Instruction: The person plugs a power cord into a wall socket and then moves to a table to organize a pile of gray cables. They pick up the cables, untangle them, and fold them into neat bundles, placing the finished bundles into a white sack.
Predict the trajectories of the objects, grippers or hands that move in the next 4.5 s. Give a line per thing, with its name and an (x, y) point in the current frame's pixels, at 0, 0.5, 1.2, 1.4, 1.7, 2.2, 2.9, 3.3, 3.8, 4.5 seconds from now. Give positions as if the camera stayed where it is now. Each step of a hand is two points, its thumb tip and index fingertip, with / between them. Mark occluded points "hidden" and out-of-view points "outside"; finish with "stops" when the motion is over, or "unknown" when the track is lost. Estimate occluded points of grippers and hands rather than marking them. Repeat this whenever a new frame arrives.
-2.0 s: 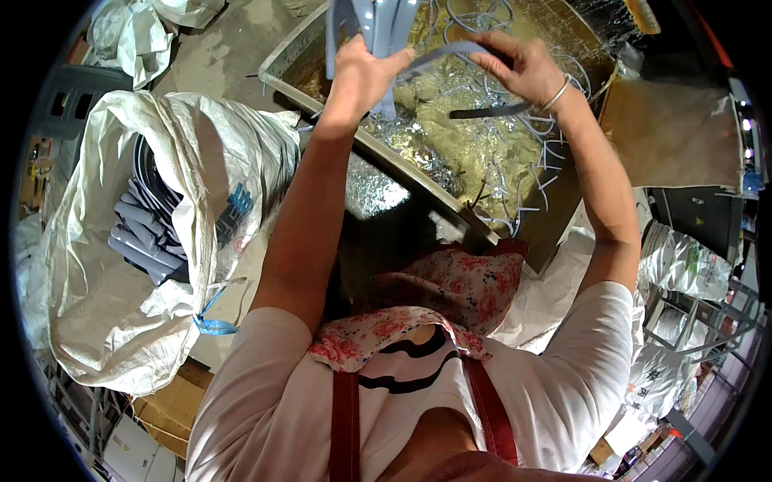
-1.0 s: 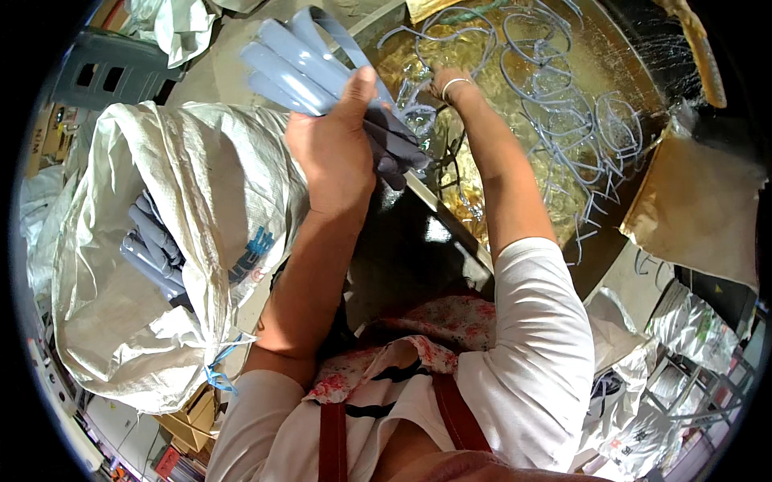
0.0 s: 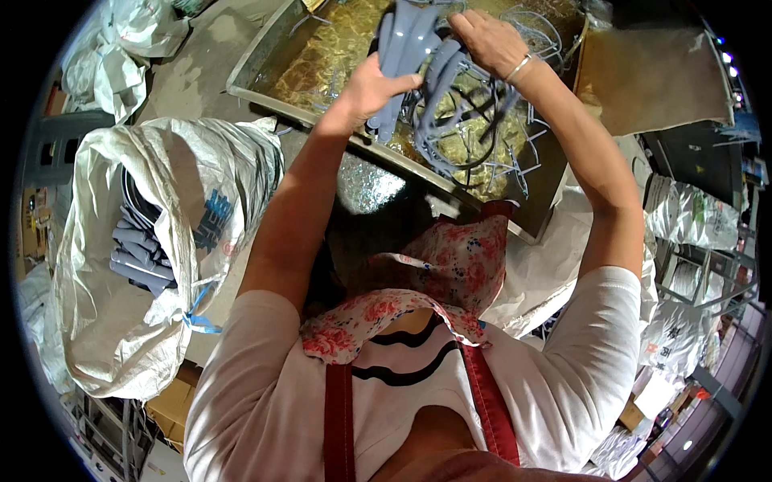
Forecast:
bundle of gray curved plastic bands: (408, 51) (373, 46) (291, 40) (357, 37) (386, 46) (349, 66) (353, 68) (353, 68) (347, 60) (372, 61)
branched gray plastic scrap: hidden hidden hidden hidden hidden (398, 133) (397, 139) (419, 135) (435, 137) (444, 202)
left hand: (417, 80)/(415, 69) (405, 64)/(398, 45) (323, 35)/(316, 29) (381, 56)/(375, 37) (410, 67)/(403, 42) (325, 32)/(329, 39) (331, 29)/(334, 33) (318, 31)/(322, 33) (295, 28)/(301, 28) (308, 33)/(318, 33)
right hand: (463, 40)/(458, 22) (429, 16)/(429, 5) (514, 99)/(512, 91) (479, 54)/(475, 43) (433, 15)/(431, 7) (455, 82)/(457, 49) (449, 75)/(462, 45) (400, 102)/(385, 74) (414, 108)/(420, 75) (479, 185)/(476, 175)

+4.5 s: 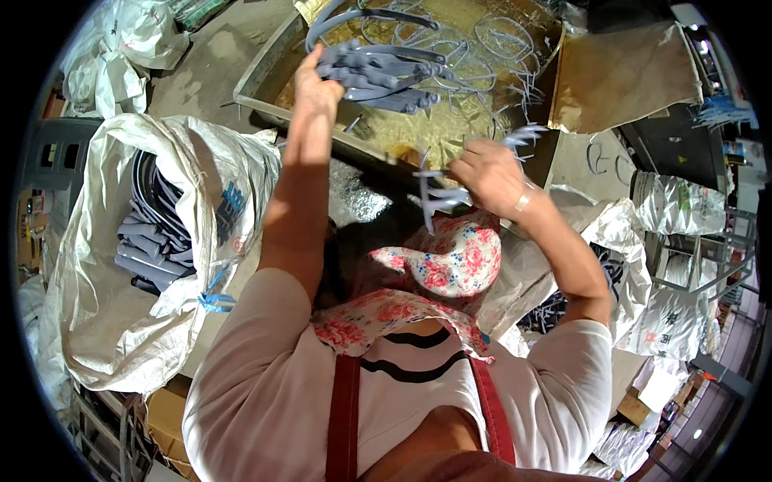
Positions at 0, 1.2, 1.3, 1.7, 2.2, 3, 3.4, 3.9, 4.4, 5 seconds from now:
bundle of gray curved plastic bands: (372, 72) (409, 75) (412, 79) (395, 104) (416, 109) (155, 257) (205, 239) hidden hidden hidden
white woven sack with blue print: (166, 247) (166, 247) (166, 247) (166, 247) (166, 247) (166, 247) (149, 254) (144, 276) (173, 245) (173, 245)
left hand: (314, 46)/(323, 46) (411, 90)/(412, 72) (405, 79)/(404, 70) (353, 42)/(402, 60) (392, 97)/(461, 77) (132, 192)/(133, 187) (223, 168)/(222, 168) (203, 160)/(210, 163) (305, 275)/(308, 252) (394, 105)/(390, 100)
right hand: (474, 176)/(471, 166) (442, 48)/(435, 53) (456, 56)/(449, 57) (431, 174)/(423, 166) (441, 189)/(428, 186) (187, 167)/(219, 104) (155, 215)/(140, 181) (104, 256)/(115, 212) (400, 127)/(398, 124) (434, 74)/(428, 66)

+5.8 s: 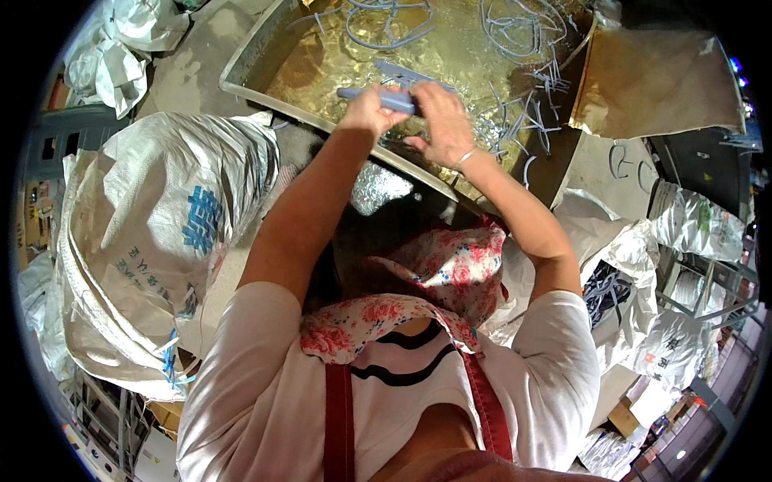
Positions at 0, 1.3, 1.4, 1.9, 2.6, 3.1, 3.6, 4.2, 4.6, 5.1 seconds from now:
bundle of gray curved plastic bands: (388, 96) (310, 43) (301, 41) (288, 35) (354, 45) (357, 51) (321, 55) (375, 29) (316, 41) (343, 44)
left hand: (377, 84)/(391, 88) (323, 22)/(321, 31) (315, 22)/(311, 29) (318, 27)/(314, 30) (373, 47)/(377, 44) (378, 57)/(377, 54) (295, 28)/(303, 28) (387, 56)/(377, 43) (343, 50)/(340, 44) (364, 63)/(363, 49)
right hand: (413, 125)/(417, 93) (441, 132)/(452, 128) (443, 117)/(447, 109) (371, 73)/(379, 64) (435, 51)/(422, 33) (410, 20)/outside (409, 99)/(410, 96) (442, 74)/(444, 63) (463, 72)/(452, 57) (377, 32)/(363, 17)

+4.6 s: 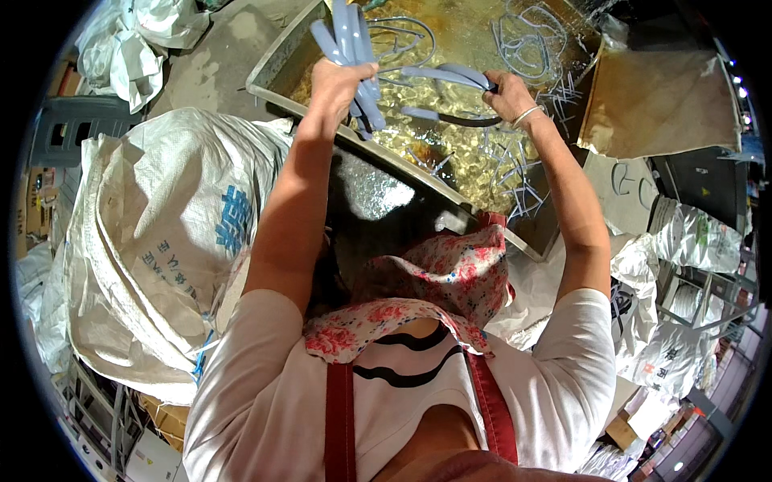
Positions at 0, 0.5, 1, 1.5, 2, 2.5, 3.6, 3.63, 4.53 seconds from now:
bundle of gray curved plastic bands: (352, 54) (380, 60) (308, 67) (361, 64) (366, 73) (416, 81) (398, 89) (400, 86) (401, 77)
branched gray plastic scrap: hidden hidden hidden hidden hidden hidden (388, 137) (387, 133) (404, 135)
left hand: (378, 66)/(374, 59) (401, 81)/(399, 67) (306, 47)/(298, 37) (398, 55)/(396, 61) (378, 53)/(380, 52) (429, 85)/(426, 75) (376, 50)/(382, 50) (369, 48)/(377, 49) (379, 49)/(393, 46)
right hand: (485, 94)/(475, 79) (413, 51)/(401, 36) (389, 99)/(395, 85) (442, 86)/(453, 90) (504, 147)/(518, 147) (464, 66)/(468, 34) (434, 94)/(442, 70) (439, 95)/(447, 66) (416, 58)/(425, 28)

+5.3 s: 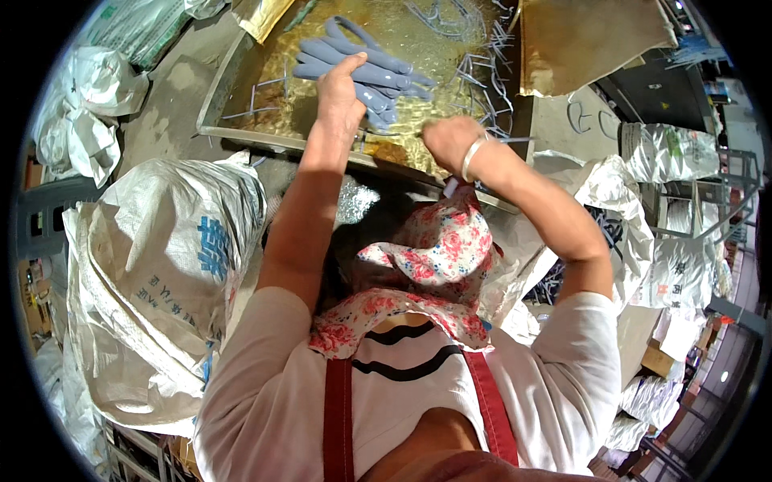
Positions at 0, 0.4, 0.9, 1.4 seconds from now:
bundle of gray curved plastic bands: (359, 70) (346, 57) (408, 78) (396, 86)
left hand: (358, 54)/(363, 50) (375, 69)/(369, 58) (410, 136)/(417, 109) (376, 83)/(385, 76)
right hand: (435, 140)/(434, 133) (608, 208)/(637, 183) (449, 27)/(428, 32) (449, 74)/(437, 71)

